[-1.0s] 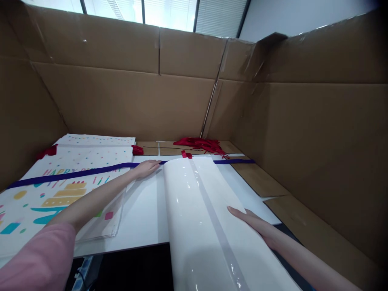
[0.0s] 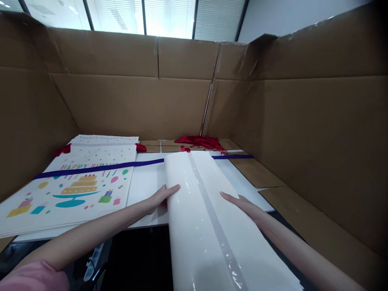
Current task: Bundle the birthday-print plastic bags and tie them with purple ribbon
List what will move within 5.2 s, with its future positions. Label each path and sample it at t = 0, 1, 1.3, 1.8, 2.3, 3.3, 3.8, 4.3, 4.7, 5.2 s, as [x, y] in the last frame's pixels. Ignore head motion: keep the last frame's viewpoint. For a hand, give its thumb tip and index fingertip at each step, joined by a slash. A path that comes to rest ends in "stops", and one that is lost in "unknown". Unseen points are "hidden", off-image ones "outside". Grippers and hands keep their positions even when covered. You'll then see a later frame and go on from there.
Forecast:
folded stack of white plastic bags: [212, 215] [181, 161] [177, 164] [174, 163] [173, 167] stops
left hand: [178, 184]/[177, 190] [158, 142]/[161, 148] [156, 146]/[159, 152] [153, 146]/[156, 152] [150, 150]/[152, 155] [143, 154]/[146, 154] [148, 155]/[151, 161] [149, 157]/[149, 159] [147, 156]/[150, 160] [151, 157]/[148, 156]

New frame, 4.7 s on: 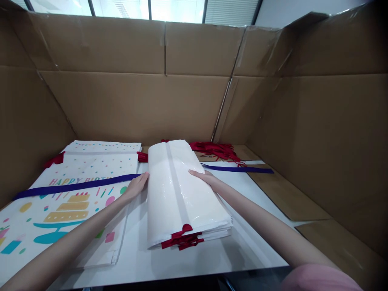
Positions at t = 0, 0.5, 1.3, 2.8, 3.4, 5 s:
folded stack of white plastic bags: [181, 189] [182, 190] [181, 190] [183, 202] [185, 201] [188, 196]
purple ribbon: [132, 177] [138, 177] [137, 178] [131, 197] [140, 197] [193, 174]
left hand: [149, 173]/[153, 176] [154, 175]/[150, 170] [154, 178]/[149, 169] [150, 186]/[147, 177] [138, 198]/[133, 194] [225, 175]/[216, 176]

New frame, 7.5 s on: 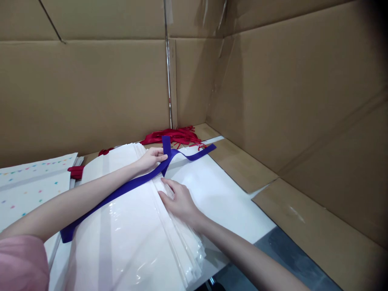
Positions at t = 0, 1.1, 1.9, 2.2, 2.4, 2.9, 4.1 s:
purple ribbon: [126, 188] [133, 183] [135, 182] [135, 182] [135, 181] [135, 181] [142, 178]
left hand: [172, 157]/[173, 155] [172, 159]/[169, 158] [180, 160]/[173, 160] [179, 159]/[173, 160] [179, 160]/[173, 160] [179, 159]/[171, 161] [184, 162]/[173, 163]
right hand: [161, 191]/[160, 180] [167, 182]/[165, 188] [171, 184]/[166, 181] [171, 182]/[163, 180] [171, 183]/[163, 181] [170, 181]/[167, 180] [163, 167]/[162, 165]

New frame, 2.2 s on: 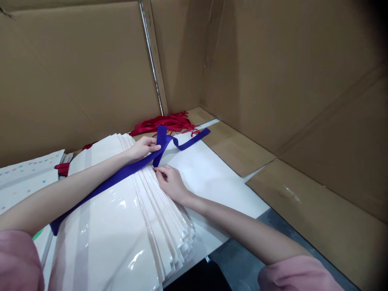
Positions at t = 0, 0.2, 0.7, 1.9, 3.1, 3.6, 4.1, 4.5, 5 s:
folded stack of white plastic bags: [118, 206] [118, 205] [119, 205] [121, 205] [123, 208] [125, 211] [124, 209] [123, 209] [123, 205]
purple ribbon: [119, 175] [119, 175] [121, 174] [129, 171] [123, 171] [124, 170] [133, 168] [145, 165] [134, 154]
left hand: [165, 148]/[161, 149] [166, 148]/[162, 150] [167, 148]/[160, 150] [173, 151]/[162, 153] [90, 168]/[96, 155] [92, 175]/[97, 157] [155, 162]/[151, 161] [159, 162]/[151, 162] [148, 143]/[144, 144]
right hand: [159, 173]/[152, 171] [159, 174]/[152, 172] [159, 172]/[156, 170] [151, 158]/[152, 156] [155, 158]/[156, 159] [153, 159]/[155, 159] [154, 159]/[154, 159] [165, 159]/[165, 164] [158, 169]/[153, 163]

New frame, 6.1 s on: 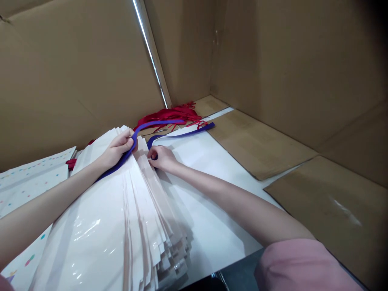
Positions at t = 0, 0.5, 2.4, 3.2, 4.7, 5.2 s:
folded stack of white plastic bags: [112, 204] [110, 205] [100, 229] [101, 222] [110, 211] [107, 211]
purple ribbon: [125, 157] [120, 158] [121, 162] [120, 160] [126, 146] [120, 144]
left hand: [135, 139]/[133, 145] [130, 136]/[130, 140] [138, 149]/[135, 149] [135, 145]/[134, 148] [127, 143]/[125, 146] [121, 141]/[120, 145]
right hand: [150, 162]/[149, 158] [146, 161]/[147, 168] [157, 164]/[146, 187] [145, 166]/[137, 170] [122, 181]/[115, 173] unknown

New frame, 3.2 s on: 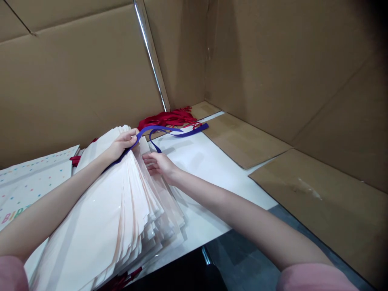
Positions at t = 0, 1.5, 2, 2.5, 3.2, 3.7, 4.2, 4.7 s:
folded stack of white plastic bags: [109, 202] [115, 197] [115, 193] [112, 195] [112, 190] [109, 189] [110, 191] [116, 192]
purple ribbon: [126, 151] [132, 138] [127, 137] [125, 137] [127, 137] [125, 137] [129, 138] [129, 149]
left hand: [139, 138]/[138, 142] [133, 135]/[131, 139] [129, 133]/[126, 139] [124, 134]/[124, 137] [126, 134]/[126, 139] [124, 135]/[124, 140] [131, 135]/[128, 140] [137, 138]/[136, 142]
right hand: [148, 157]/[141, 161] [125, 174]/[118, 167] unknown

